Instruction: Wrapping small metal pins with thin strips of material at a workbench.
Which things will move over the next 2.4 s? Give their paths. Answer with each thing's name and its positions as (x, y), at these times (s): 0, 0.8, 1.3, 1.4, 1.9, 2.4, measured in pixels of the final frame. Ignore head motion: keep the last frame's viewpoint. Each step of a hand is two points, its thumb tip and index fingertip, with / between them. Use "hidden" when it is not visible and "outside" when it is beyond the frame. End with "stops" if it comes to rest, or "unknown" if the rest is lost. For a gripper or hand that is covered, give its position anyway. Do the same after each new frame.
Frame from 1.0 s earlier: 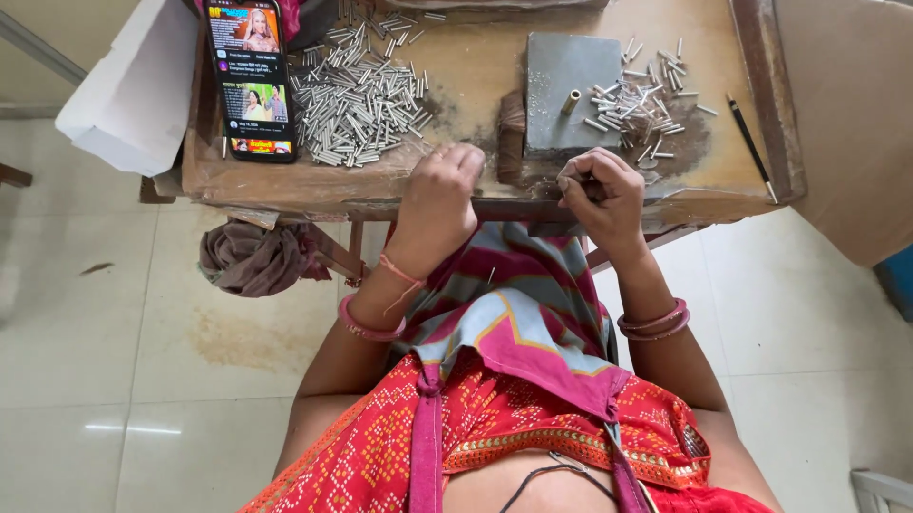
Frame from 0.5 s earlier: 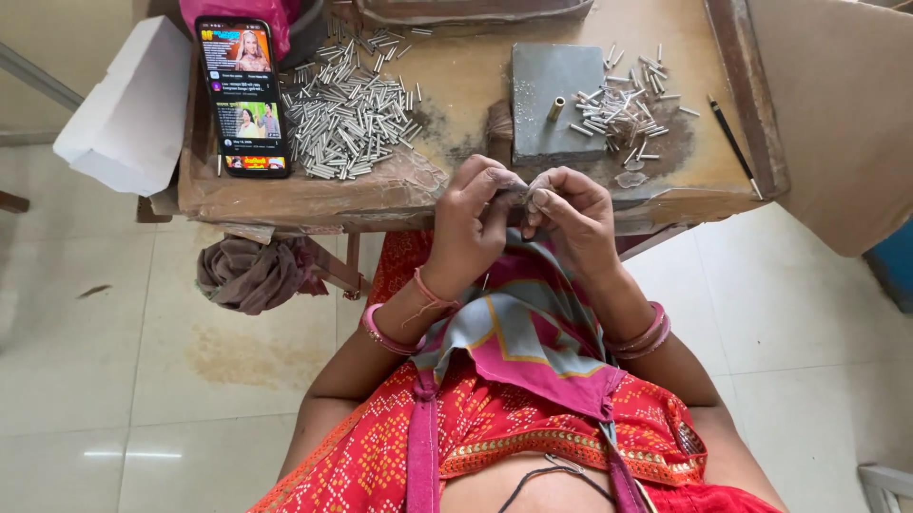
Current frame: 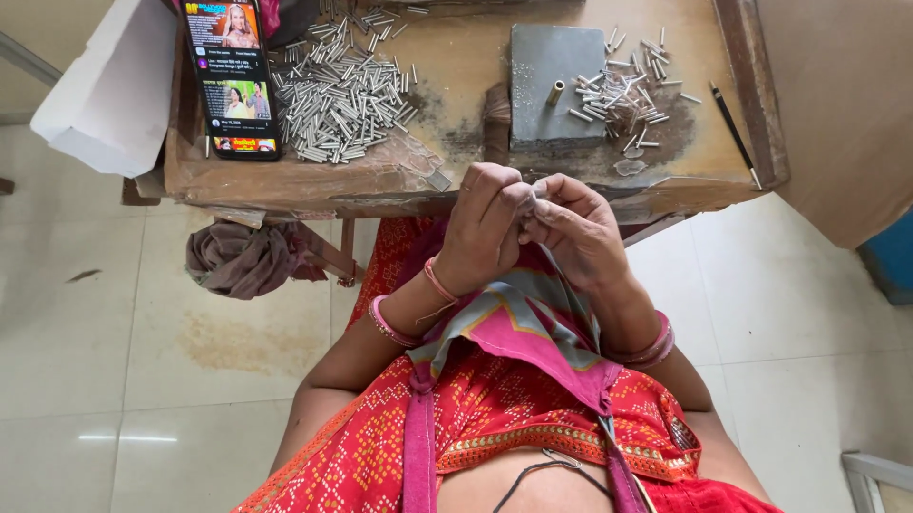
left hand: (524, 206)/(526, 188) (533, 213)/(522, 207) (534, 216)/(524, 209) (533, 215)/(522, 208) (534, 212)/(528, 208) (543, 216)/(539, 220)
right hand: (550, 197)/(542, 192) (569, 211)/(565, 202) (552, 214)/(555, 207) (555, 213)/(556, 205) (562, 220)/(568, 191) (566, 218)/(564, 207)

